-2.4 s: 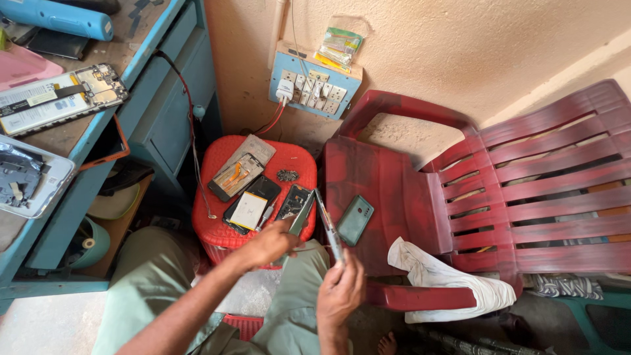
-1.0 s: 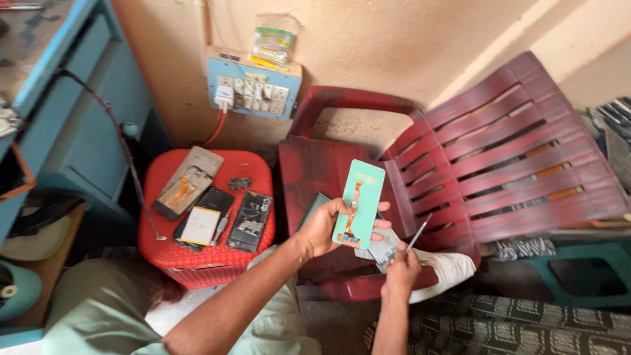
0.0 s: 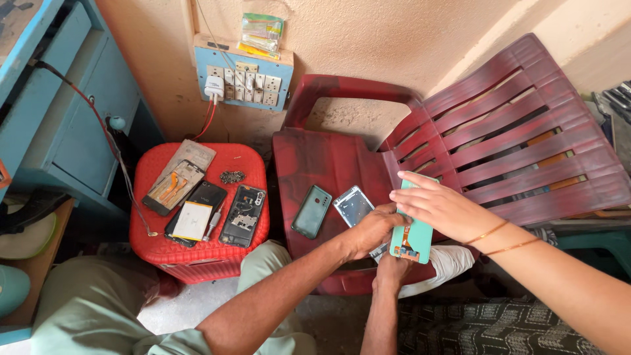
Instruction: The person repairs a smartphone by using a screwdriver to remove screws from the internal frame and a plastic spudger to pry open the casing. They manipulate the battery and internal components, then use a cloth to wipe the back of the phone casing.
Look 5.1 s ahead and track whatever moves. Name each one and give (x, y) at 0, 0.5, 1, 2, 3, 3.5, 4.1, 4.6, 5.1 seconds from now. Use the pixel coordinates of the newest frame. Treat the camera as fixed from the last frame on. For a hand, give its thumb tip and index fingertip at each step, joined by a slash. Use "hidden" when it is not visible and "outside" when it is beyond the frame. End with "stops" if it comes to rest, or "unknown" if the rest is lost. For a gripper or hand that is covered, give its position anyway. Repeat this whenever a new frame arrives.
silver and black phone midframe: (361, 219) (371, 235) (249, 249) (203, 227) (209, 268) (218, 240) (226, 230) (216, 206) (218, 211)
thin metal pry tool: (407, 224) (404, 222) (280, 216) (335, 229) (247, 201) stops
left hand: (409, 220)/(415, 214) (368, 197)/(379, 188) (222, 238)/(232, 233) (171, 232)/(183, 224) (196, 239)/(205, 228) (205, 225)/(216, 222) (211, 211)/(223, 216) (213, 210)/(218, 202) (214, 212)/(218, 205)
right hand: (393, 234)/(408, 227) (390, 233)/(384, 234) (290, 243)/(285, 246) (331, 246)/(342, 241) (230, 268)/(226, 265) (243, 237)/(245, 228) (81, 131)/(86, 127) outside (6, 1)/outside

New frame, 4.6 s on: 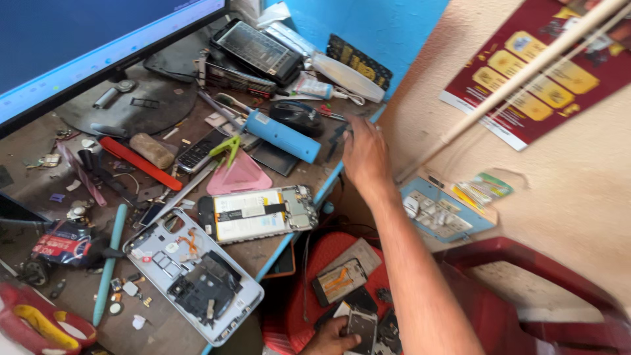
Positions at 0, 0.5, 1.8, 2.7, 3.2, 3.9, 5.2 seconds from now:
silver and black phone midframe: (361, 333) (359, 338) (338, 345) outside outside outside outside
slim silver utility knife: (331, 114) (336, 129) outside outside outside outside outside
left hand: (358, 337)/(362, 327) (357, 340)/(360, 330) (333, 332)/(337, 324) outside outside outside outside
right hand: (348, 133)/(349, 114) (345, 134)/(346, 130) outside outside outside outside outside

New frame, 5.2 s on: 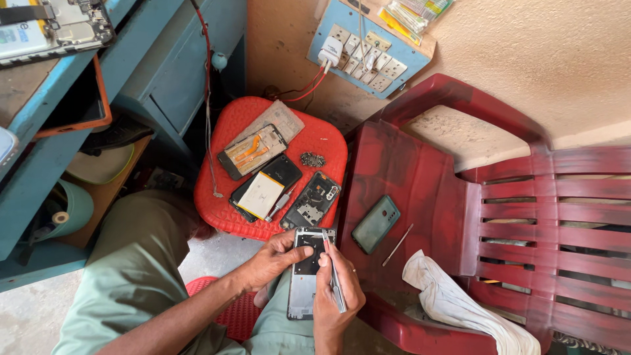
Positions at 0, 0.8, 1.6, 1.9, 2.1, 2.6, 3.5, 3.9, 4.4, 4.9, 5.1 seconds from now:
slim silver utility knife: (333, 271) (351, 282) (344, 280) (337, 278) (333, 278) (331, 276) (332, 277) (337, 279) (332, 279) (335, 280) (327, 279)
right hand: (326, 259)/(332, 244) (347, 268)/(348, 251) (335, 266)/(340, 251) (329, 265)/(333, 248) (325, 263)/(329, 247) (325, 261)/(329, 247) (324, 262)/(328, 248) (331, 265)/(336, 248) (326, 263)/(330, 249) (330, 264)/(337, 247) (323, 263)/(328, 249)

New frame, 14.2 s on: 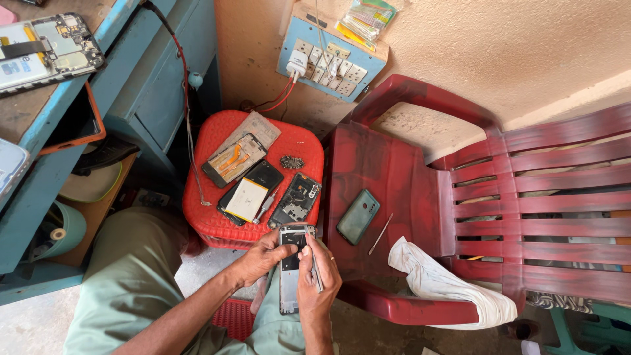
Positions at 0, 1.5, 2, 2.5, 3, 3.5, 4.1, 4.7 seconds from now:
slim silver utility knife: (314, 262) (317, 260) (321, 259) (327, 272) (317, 272) stops
left hand: (295, 248)/(307, 228) (302, 235)/(297, 229) (257, 204)/(261, 211) (292, 247)/(299, 238) stops
right hand: (307, 249)/(310, 235) (312, 249)/(318, 239) (315, 248)/(318, 240) (320, 258)/(323, 244) (310, 260)/(312, 245) stops

